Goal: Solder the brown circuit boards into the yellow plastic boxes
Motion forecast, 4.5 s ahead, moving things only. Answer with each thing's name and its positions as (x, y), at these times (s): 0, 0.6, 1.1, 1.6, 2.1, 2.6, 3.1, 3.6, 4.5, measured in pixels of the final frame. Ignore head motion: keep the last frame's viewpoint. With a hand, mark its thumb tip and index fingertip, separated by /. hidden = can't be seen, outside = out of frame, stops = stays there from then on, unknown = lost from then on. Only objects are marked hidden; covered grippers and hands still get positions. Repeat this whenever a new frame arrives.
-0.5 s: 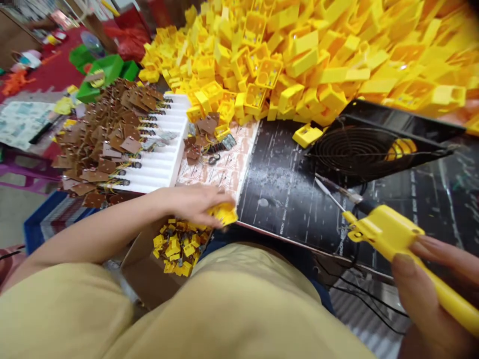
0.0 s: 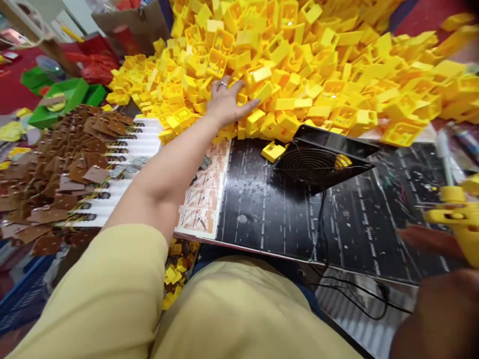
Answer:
yellow soldering gun: hidden (344, 210) (269, 196) (284, 208) (288, 208) (274, 205) (281, 206) (289, 205) (279, 198)
yellow plastic box: hidden (238, 205) (252, 216) (270, 225) (273, 227) (272, 230) (278, 231) (285, 229) (281, 227)
yellow plastic box: hidden hidden (216, 213) (246, 222) (247, 223) (253, 223) (258, 223) (264, 223) (263, 223)
yellow plastic box: hidden (249, 184) (249, 184) (249, 184) (222, 199) (221, 219) (257, 226) stops
yellow plastic box: hidden (236, 165) (227, 177) (227, 177) (227, 177) (227, 177) (217, 192) (220, 220) (236, 221)
left hand: (256, 102)/(246, 81) (242, 207)/(247, 190) (219, 219)/(232, 206) (243, 233)/(247, 204) (226, 209)/(231, 185) (228, 232)/(228, 208) (219, 200)/(216, 194) (224, 225)/(225, 194) (200, 187)/(197, 193)

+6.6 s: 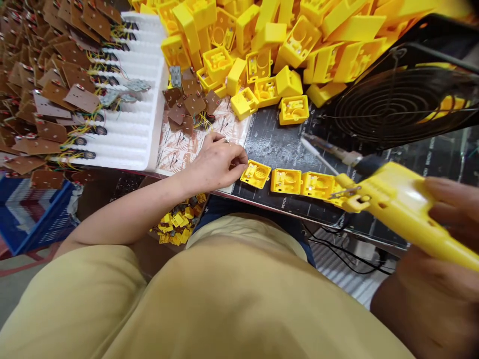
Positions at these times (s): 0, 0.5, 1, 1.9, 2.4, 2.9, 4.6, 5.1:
yellow soldering gun: hidden (327, 222) (317, 219) hidden hidden (317, 213) (388, 199) (280, 149)
left hand: (242, 165)/(242, 169) (244, 163)/(242, 167) (243, 164)/(241, 168) (246, 166)/(243, 166) (241, 159)/(238, 164) (241, 161)/(240, 165) (226, 140)/(223, 142) (240, 154)/(234, 154)

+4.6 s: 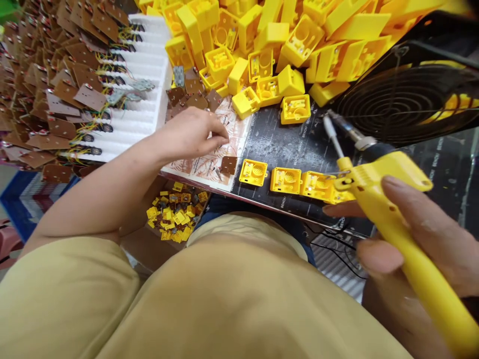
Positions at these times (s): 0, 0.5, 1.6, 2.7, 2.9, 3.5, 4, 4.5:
yellow soldering gun: (385, 199) (280, 148) (299, 138) (334, 211) (322, 211) hidden hidden (361, 170)
yellow plastic box: (253, 173) (251, 174) (262, 160) (264, 166) (264, 166) (264, 166) (264, 166) (264, 172)
left hand: (227, 139)/(225, 140) (240, 152)/(234, 152) (251, 153)/(252, 157) (244, 163)/(245, 167) (244, 163)/(244, 167) (247, 166)/(245, 163) (249, 165)/(247, 162) (257, 179)/(277, 158)
right hand: (351, 227)/(384, 185) (253, 182)/(255, 168) (258, 170)/(266, 152) (327, 228)/(343, 195) (319, 227)/(318, 219) unknown

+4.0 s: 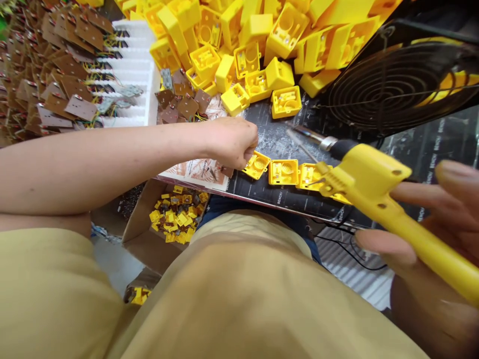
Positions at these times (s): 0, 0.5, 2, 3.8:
yellow soldering gun: hidden (352, 162) (282, 153) (369, 197)
yellow plastic box: (284, 173) (284, 173) (250, 177) (254, 172)
yellow plastic box: (256, 166) (257, 170) (250, 147) (250, 147)
brown circuit board with wires: (226, 171) hidden (222, 146) (222, 146)
left hand: (243, 163)/(240, 161) (251, 177)/(270, 155) (207, 65)/(207, 46) (231, 169)/(235, 173)

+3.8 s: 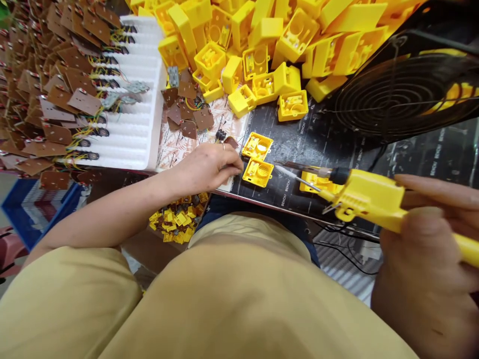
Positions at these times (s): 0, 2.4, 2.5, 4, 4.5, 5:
yellow soldering gun: (378, 201) (351, 212) (356, 210) hidden hidden (352, 200)
left hand: (237, 169)/(240, 173) (240, 170)/(242, 175) (238, 171)/(240, 175) (243, 147)/(241, 150) (239, 144)/(239, 140) (226, 162)/(224, 164)
right hand: (395, 210)/(413, 176) (340, 228)/(351, 224) (348, 222)/(354, 213) unknown

